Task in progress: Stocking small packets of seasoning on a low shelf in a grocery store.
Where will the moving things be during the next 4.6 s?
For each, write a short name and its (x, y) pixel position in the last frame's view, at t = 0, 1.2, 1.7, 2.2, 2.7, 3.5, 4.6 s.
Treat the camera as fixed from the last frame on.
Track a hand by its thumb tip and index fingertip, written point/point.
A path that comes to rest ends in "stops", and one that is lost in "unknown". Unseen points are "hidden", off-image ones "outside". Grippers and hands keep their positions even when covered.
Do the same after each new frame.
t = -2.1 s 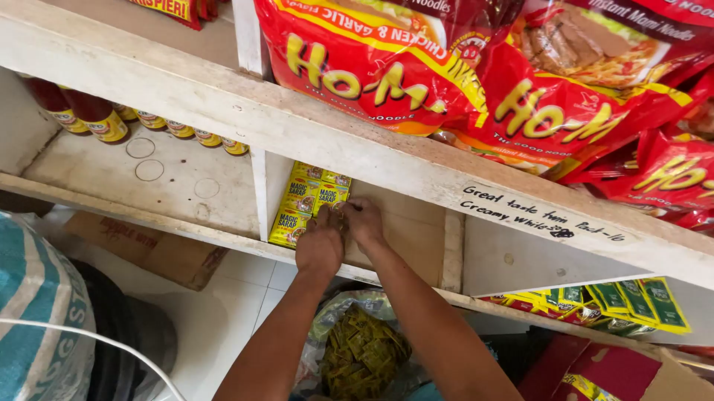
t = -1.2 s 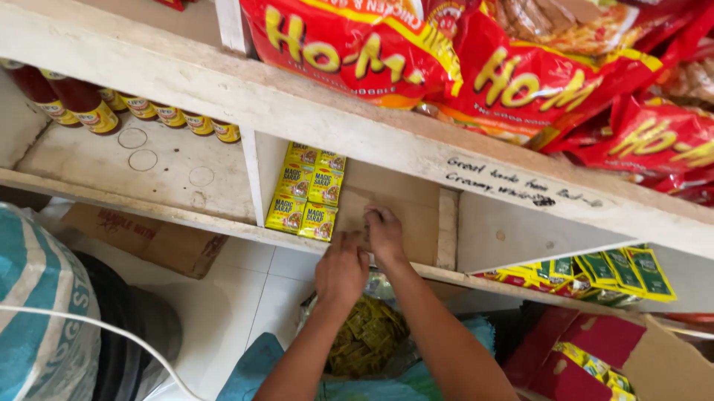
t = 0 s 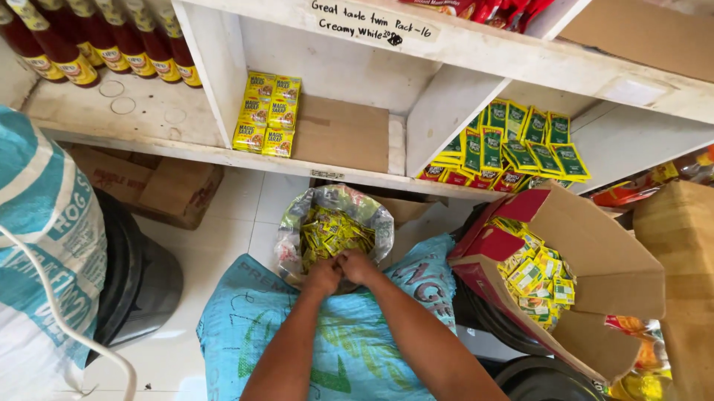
stack of yellow Magic Sarap sachets: hidden hidden hidden (325, 231) (324, 221) (334, 238) (315, 218)
left hand: (341, 267)/(339, 264) (333, 240)/(332, 237) (328, 239)/(327, 233) (323, 236)/(324, 236) (315, 203)/(310, 221) (333, 229)/(333, 232) (300, 228)/(297, 219)
right hand: (338, 257)/(335, 260) (332, 236)/(327, 218) (330, 232)/(328, 213) (325, 229)/(327, 228) (325, 211)/(326, 216) (342, 222)/(337, 226) (329, 220)/(327, 219)

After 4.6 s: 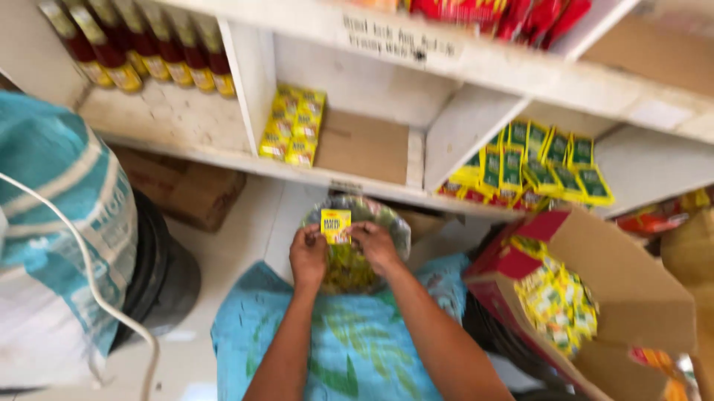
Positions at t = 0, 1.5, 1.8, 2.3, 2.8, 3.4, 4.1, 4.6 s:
stack of yellow Magic Sarap sachets: (336, 226) (305, 155) (303, 161) stops
left hand: (322, 235)/(319, 226) (311, 187)/(309, 166) (319, 199)/(315, 179) (347, 294)/(345, 290) (349, 304)/(347, 293) (338, 292)/(340, 287) (349, 271)/(347, 273) (348, 269)/(349, 266)
right hand: (349, 228)/(347, 228) (318, 161)/(321, 161) (333, 174)/(336, 175) (354, 280)/(351, 275) (347, 295)/(343, 294) (348, 297)/(345, 295) (368, 281)/(369, 278) (362, 268)/(362, 274)

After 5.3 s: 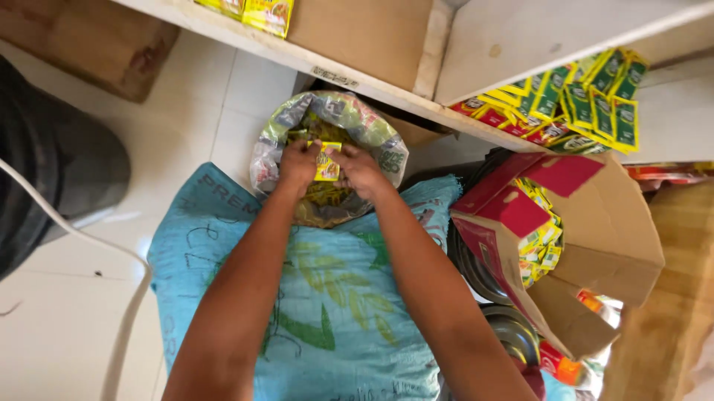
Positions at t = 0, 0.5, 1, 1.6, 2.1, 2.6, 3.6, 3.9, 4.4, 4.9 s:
stack of yellow Magic Sarap sachets: (327, 160) (345, 193) (340, 183) (330, 151) (293, 59) outside outside outside stops
left hand: (319, 141)/(317, 154) (336, 164)/(326, 175) (324, 155)/(320, 164) (314, 160)/(315, 161) (273, 74)/(265, 58) outside outside (326, 73)/(319, 71) (337, 185)/(333, 189) (335, 187)/(332, 187)
right hand: (326, 152)/(324, 155) (344, 176)/(334, 174) (342, 165)/(331, 162) (345, 160)/(338, 159) (313, 69)/(309, 71) outside outside (326, 61)/(329, 74) (338, 173)/(337, 167) (338, 188)/(338, 187)

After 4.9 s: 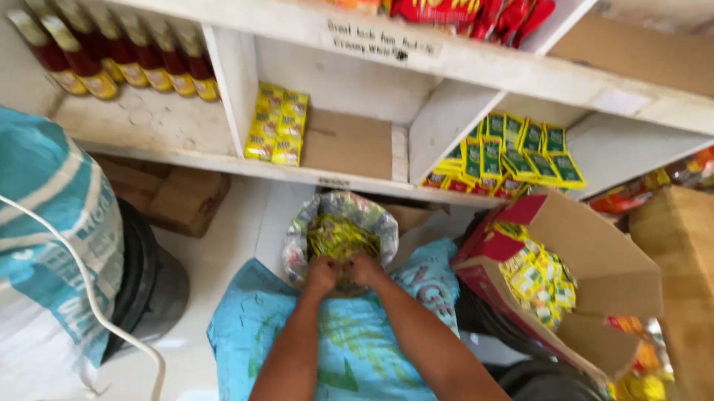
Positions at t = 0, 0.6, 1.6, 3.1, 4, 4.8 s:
stack of yellow Magic Sarap sachets: hidden hidden (336, 275) (336, 254) (325, 249) (318, 242)
left hand: (339, 262)/(338, 264) (335, 268)/(333, 271) (326, 270)/(333, 269) (333, 251)/(327, 262) (319, 237)/(316, 251) (307, 231)/(305, 243)
right hand: (346, 268)/(346, 268) (353, 280)/(353, 278) (338, 262)/(335, 261) (335, 237)/(333, 236) (329, 238)/(322, 239) (324, 237)/(328, 251)

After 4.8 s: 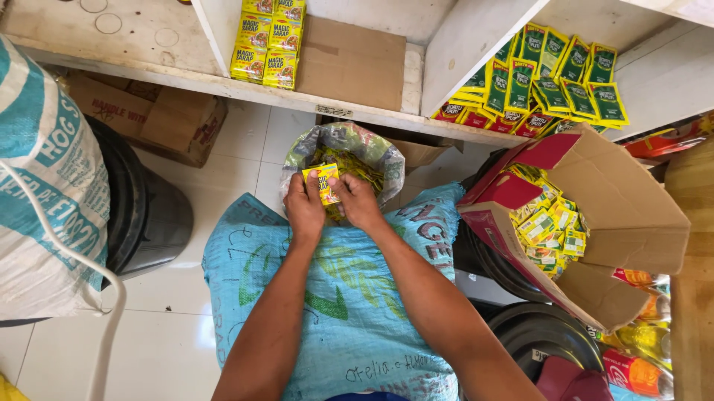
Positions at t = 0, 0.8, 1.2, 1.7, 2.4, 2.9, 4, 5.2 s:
stack of yellow Magic Sarap sachets: (324, 184) (333, 176) (327, 172) (308, 159) (279, 63) (282, 68) (293, 48) (293, 48)
left hand: (312, 172)/(310, 185) (320, 177)/(322, 180) (312, 182)/(315, 174) (294, 175)/(290, 160) (271, 92)/(262, 65) (273, 87)/(264, 57) (347, 205)/(344, 206) (345, 218)/(346, 213)
right hand: (330, 179)/(334, 194) (346, 169)/(341, 177) (340, 178)/(338, 180) (321, 160)/(321, 163) (292, 71)/(293, 70) (276, 61)/(284, 57) (348, 197)/(350, 202) (346, 221)/(344, 217)

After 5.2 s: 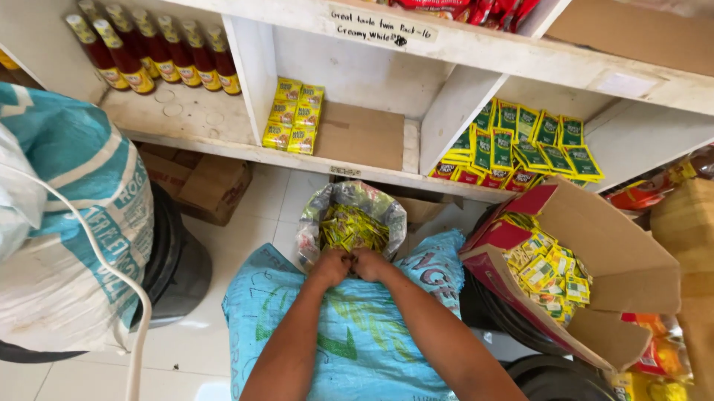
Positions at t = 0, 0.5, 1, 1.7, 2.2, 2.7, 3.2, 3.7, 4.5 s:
stack of yellow Magic Sarap sachets: hidden hidden hidden hidden (344, 258) (347, 230) (345, 243) (342, 237) (346, 234)
left hand: (349, 261)/(350, 257) (346, 254)/(345, 255) (342, 256)/(342, 258) (346, 255)/(345, 249) (334, 248)/(336, 252) (338, 236)/(332, 229) (338, 231)/(340, 237) (334, 222)/(330, 235) (340, 219)/(335, 231)
right hand: (351, 266)/(349, 261) (360, 267)/(362, 266) (357, 262)/(355, 255) (350, 232)/(349, 230) (341, 247)/(344, 249) (352, 229)/(354, 221) (345, 232)/(343, 235) (341, 230)/(337, 232) (351, 224)/(343, 228)

